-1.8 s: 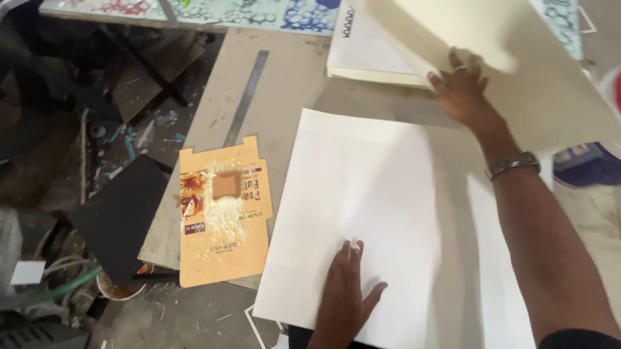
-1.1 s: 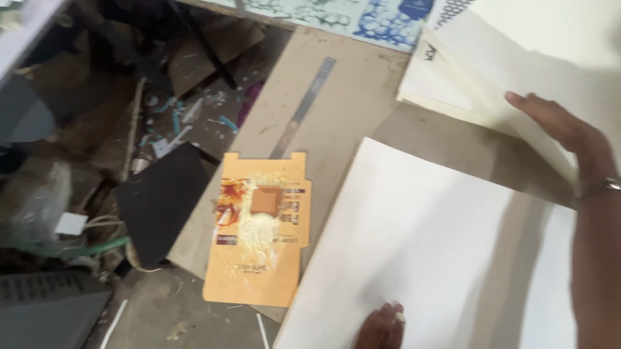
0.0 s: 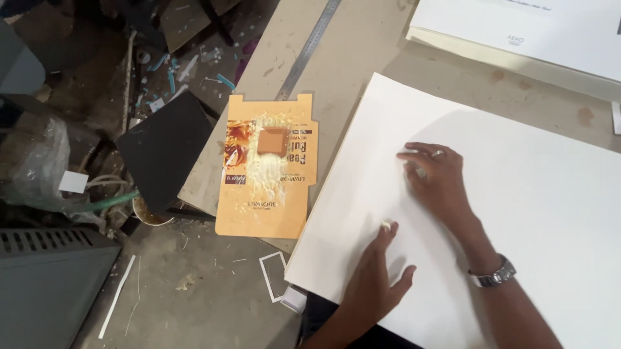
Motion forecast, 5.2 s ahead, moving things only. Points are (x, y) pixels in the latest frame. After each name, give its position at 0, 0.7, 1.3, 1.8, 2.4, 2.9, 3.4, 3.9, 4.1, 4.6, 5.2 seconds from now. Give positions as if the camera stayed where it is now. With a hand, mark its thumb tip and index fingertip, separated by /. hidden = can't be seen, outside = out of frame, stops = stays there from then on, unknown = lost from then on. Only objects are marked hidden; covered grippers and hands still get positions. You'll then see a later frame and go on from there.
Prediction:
left hand: (411, 270)/(388, 228) (276, 170)/(266, 148) (276, 170)/(269, 154) (257, 148)/(261, 131) (267, 129)/(287, 104) (270, 179)/(264, 157) (272, 199)/(268, 187) (261, 220)/(261, 195) (266, 218)/(271, 192) outside/(430, 311) (308, 322)/(262, 227)
right hand: (409, 168)/(402, 157) (398, 168)/(397, 153) (399, 165)/(398, 150) (398, 165)/(397, 150) (397, 167)/(397, 152) (398, 167)/(397, 152) (400, 167)/(399, 154) (402, 166)/(400, 152) (400, 166)/(399, 152) stops

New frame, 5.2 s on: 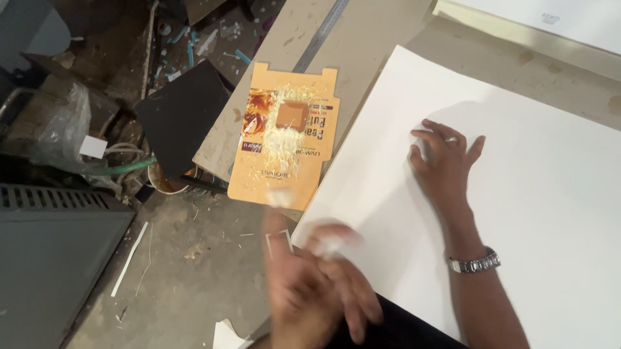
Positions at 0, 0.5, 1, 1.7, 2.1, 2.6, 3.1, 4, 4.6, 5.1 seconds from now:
left hand: (315, 285)/(275, 195) (305, 288)/(274, 264) (284, 168)/(272, 134) (382, 65)/(392, 47) (381, 67)/(393, 52) (384, 61)/(398, 48) (379, 58)/(392, 44) (349, 120)/(363, 116) (308, 216)/(315, 212) (288, 237)/(302, 241)
right hand: (413, 152)/(412, 138) (407, 152)/(409, 136) (401, 147)/(427, 118) (400, 151)/(429, 118) (401, 151)/(432, 118) (401, 151)/(432, 119) (401, 151)/(431, 120) (405, 150)/(436, 119) (409, 152)/(440, 126) (417, 147)/(446, 125)

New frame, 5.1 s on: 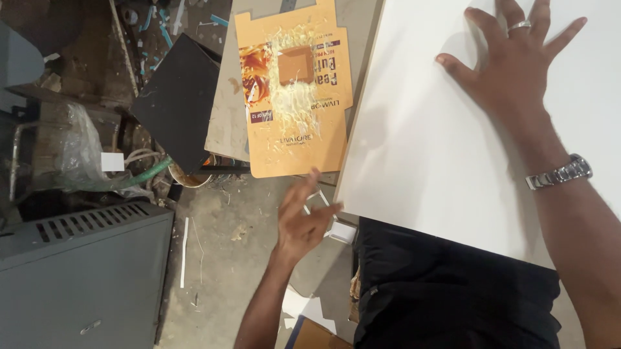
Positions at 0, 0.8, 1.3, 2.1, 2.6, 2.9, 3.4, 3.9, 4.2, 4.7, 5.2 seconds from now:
large white printed paper sheet: (534, 97) (534, 97) (534, 97) (534, 97) (534, 97) (534, 97) (534, 97) (534, 97) (534, 97) (537, 114) outside
left hand: (321, 204)/(338, 205) (324, 208)/(340, 199) (342, 78)/(364, 39) outside (341, 47)/(368, 46) (343, 144)/(335, 124) (377, 241)/(327, 182) (380, 180)/(382, 138) (377, 182)/(388, 158) (420, 251)/(402, 223) (464, 255)/(457, 247)
right hand: (442, 60)/(473, 20) (438, 63)/(468, 6) (430, 63)/(461, 15) (425, 66)/(456, 20) (426, 65)/(456, 20) (428, 64)/(459, 19) (450, 57)/(477, 18) (435, 250)/(446, 185) (443, 254)/(441, 200) (463, 223)/(453, 173) (514, 33)/outside

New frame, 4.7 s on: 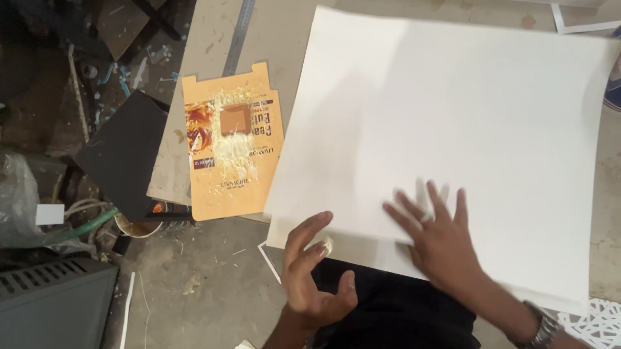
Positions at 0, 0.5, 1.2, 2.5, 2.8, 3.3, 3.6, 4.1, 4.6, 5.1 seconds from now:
large white printed paper sheet: (446, 150) (488, 58) outside outside outside stops
left hand: (345, 265)/(323, 237) (389, 270)/(383, 263) (376, 230)/(365, 205) (368, 225)/(342, 189) (364, 212)/(342, 178) (300, 195)/(301, 177) (262, 175)/(268, 165) (268, 171)/(270, 171) (260, 206)/(264, 174) (272, 219)/(277, 198)
right hand: (398, 246)/(382, 199) (424, 88)/(417, 60) outside outside (397, 40)/(386, 23) (305, 138)/(295, 132) (291, 147)/(290, 144) (288, 145)/(298, 134) (289, 142)/(300, 138) (291, 141)/(305, 138)

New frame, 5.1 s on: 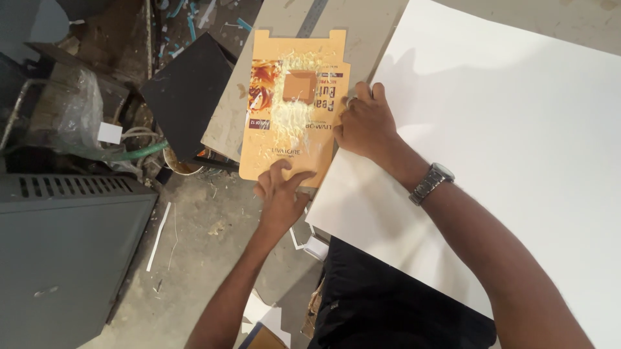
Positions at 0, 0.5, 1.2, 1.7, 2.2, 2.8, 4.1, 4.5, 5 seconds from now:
large white printed paper sheet: (500, 165) (500, 165) (500, 165) (500, 165) (500, 165) (500, 165) (500, 165) (482, 126) (501, 177)
small brown square scraper card: (299, 87) (299, 87) (299, 87) (283, 111) (289, 127) (293, 81) stops
left hand: (303, 198)/(313, 179) (289, 73)/(298, 29) (299, 58)/(326, 24) (269, 121)/(276, 91) (273, 137)/(243, 125) (275, 179)/(232, 186) (333, 54)/(310, 6) (363, 187)/(353, 151) (360, 190)/(336, 158)
right hand: (341, 125)/(356, 124) (341, 125)/(350, 123) (338, 122)/(357, 128) (341, 120)/(356, 124) (339, 120)/(349, 120) (340, 124)/(354, 127) (419, 58)/(386, 64) (547, 163)/(526, 131) (585, 95)/outside

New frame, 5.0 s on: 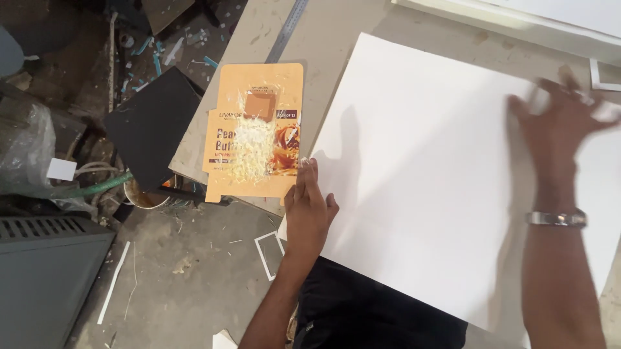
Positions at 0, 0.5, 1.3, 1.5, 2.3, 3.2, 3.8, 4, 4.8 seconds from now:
large white printed paper sheet: (451, 179) (457, 176) (463, 174) stops
left hand: (328, 195)/(303, 164) (318, 253)/(319, 196) (309, 247)/(314, 184) (313, 243)/(314, 181) (271, 140)/(260, 121) (260, 152)/(269, 139) (354, 64)/(359, 40) (364, 52)/(370, 33) (360, 53)/(368, 34)
right hand: (506, 106)/(535, 86) (554, 111)/(597, 103) (449, 117)/(449, 108) (408, 128)/(428, 105) (408, 130)/(432, 107) (408, 129)/(427, 104) (403, 130)/(430, 103) stops

